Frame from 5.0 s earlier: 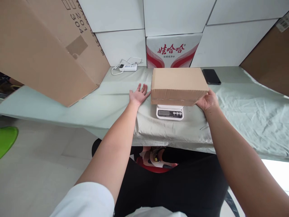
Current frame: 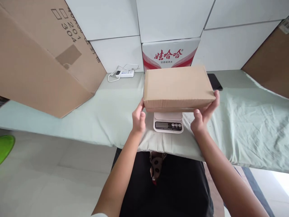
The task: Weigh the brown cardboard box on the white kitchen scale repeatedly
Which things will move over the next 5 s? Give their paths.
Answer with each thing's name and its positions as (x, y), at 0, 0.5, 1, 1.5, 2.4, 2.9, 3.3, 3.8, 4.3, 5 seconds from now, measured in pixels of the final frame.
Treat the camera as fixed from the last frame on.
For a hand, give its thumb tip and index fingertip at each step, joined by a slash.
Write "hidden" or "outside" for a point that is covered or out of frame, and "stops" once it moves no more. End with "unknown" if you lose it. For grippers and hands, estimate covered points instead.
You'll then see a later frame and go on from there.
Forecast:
small brown cardboard box: (178, 89) (176, 97) (177, 97) (178, 66) (171, 83) (171, 84) (170, 83) (176, 93) (176, 98) (176, 91)
left hand: (141, 113)/(147, 99) (141, 111)/(148, 102) (142, 110)/(148, 100) (144, 84)/(149, 79) (145, 85)/(148, 85) (139, 85)/(144, 84) unknown
right hand: (193, 114)/(213, 92) (194, 113)/(203, 98) (201, 111)/(207, 94) (197, 86)/(209, 66) (189, 88)/(196, 79) (190, 88)/(192, 81) (185, 89)/(187, 80) (195, 109)/(208, 90) (194, 112)/(205, 95) (200, 105)/(207, 86)

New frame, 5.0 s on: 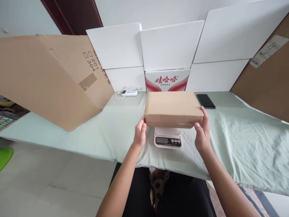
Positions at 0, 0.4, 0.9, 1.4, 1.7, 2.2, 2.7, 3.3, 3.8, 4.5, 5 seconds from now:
small brown cardboard box: (173, 109) (169, 97) (169, 101) (169, 102) (170, 99) (174, 111) (173, 114) (174, 114) (174, 89) (170, 101) (170, 101)
left hand: (144, 120)/(149, 112) (147, 101)/(151, 101) (149, 103)/(153, 104) (145, 102)/(149, 102) (150, 103)/(153, 101) (145, 124)/(150, 113) (145, 124)/(149, 115) (145, 125)/(151, 117) (148, 103)/(152, 98) (151, 104)/(154, 103) (138, 102)/(141, 101)
right hand: (194, 121)/(199, 106) (181, 104)/(187, 94) (180, 106)/(186, 98) (189, 104)/(192, 98) (182, 106)/(189, 95) (189, 121)/(198, 105) (192, 125)/(198, 111) (195, 124)/(198, 110) (188, 102)/(196, 87) (181, 106)/(187, 96) (191, 104)/(196, 97)

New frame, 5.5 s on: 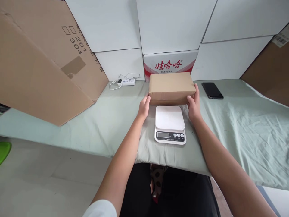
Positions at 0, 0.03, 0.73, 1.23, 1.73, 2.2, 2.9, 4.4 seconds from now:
small brown cardboard box: (172, 89) (172, 88) (178, 105) (178, 105) (175, 81) (173, 92) (173, 90) (177, 105)
left hand: (149, 94)/(153, 92) (150, 94)/(153, 91) (147, 122)/(150, 108) (147, 119)/(148, 107) (157, 93)/(153, 86) (156, 101)/(154, 95) (156, 98)/(156, 92) (149, 121)/(151, 109)
right hand: (186, 96)/(193, 82) (187, 96)/(194, 81) (199, 118)/(207, 102) (202, 120)/(209, 103) (190, 96)/(201, 79) (187, 98)/(194, 86) unknown

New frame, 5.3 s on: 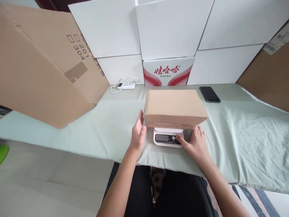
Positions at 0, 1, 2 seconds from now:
left hand: (144, 124)/(142, 110) (148, 125)/(149, 112) (148, 123)/(151, 113)
right hand: (176, 134)/(186, 122) (186, 129)/(189, 119) (186, 129)/(187, 121)

